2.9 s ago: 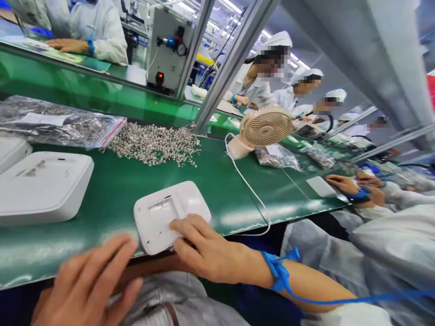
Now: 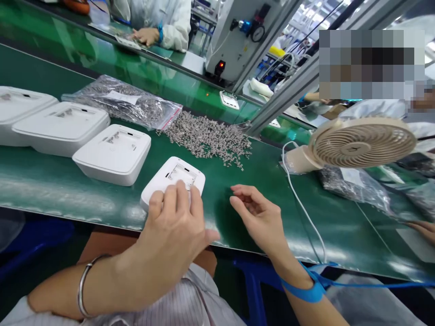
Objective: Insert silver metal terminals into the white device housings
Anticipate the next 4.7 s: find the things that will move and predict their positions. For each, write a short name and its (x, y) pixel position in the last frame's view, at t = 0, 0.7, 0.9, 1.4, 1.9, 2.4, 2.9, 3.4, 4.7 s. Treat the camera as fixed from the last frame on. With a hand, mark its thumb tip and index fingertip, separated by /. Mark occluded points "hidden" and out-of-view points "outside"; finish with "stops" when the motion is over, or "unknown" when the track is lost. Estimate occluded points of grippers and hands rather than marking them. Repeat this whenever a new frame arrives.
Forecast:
white device housing: (173, 184) (93, 139) (86, 133) stops
white device housing: hidden hidden (391, 231) (391, 231) (342, 200) (339, 189) (210, 184) (214, 196) (217, 196)
white device housing: (113, 153) (19, 126) (62, 105) stops
left hand: (207, 220)/(191, 188) (121, 153)/(105, 139) (149, 172)/(143, 147) (185, 195)/(183, 176) (181, 195)/(181, 175) (186, 193)/(188, 173) (206, 218)/(198, 205) (226, 232)/(230, 207) (233, 229)/(237, 208)
right hand: (231, 195)/(232, 196) (226, 196)/(225, 198) (232, 183)/(234, 182) (246, 162)/(240, 163) (324, 186)/(316, 186) (313, 191)/(304, 191) (261, 206)/(251, 197) (243, 195)/(239, 199) (242, 206)/(231, 202)

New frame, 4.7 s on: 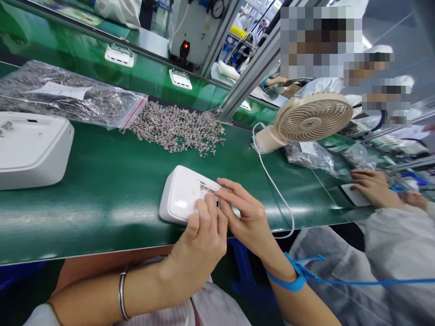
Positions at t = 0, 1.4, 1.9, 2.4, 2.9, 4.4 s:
white device housing: (195, 197) (91, 157) (87, 162) stops
white device housing: (357, 194) hidden (176, 200) (180, 195) (183, 193) (177, 210)
left hand: (217, 224)/(218, 202) (132, 176)/(119, 148) (189, 229)/(173, 220) (208, 220)/(199, 187) (200, 211)/(198, 190) (195, 215)/(196, 191)

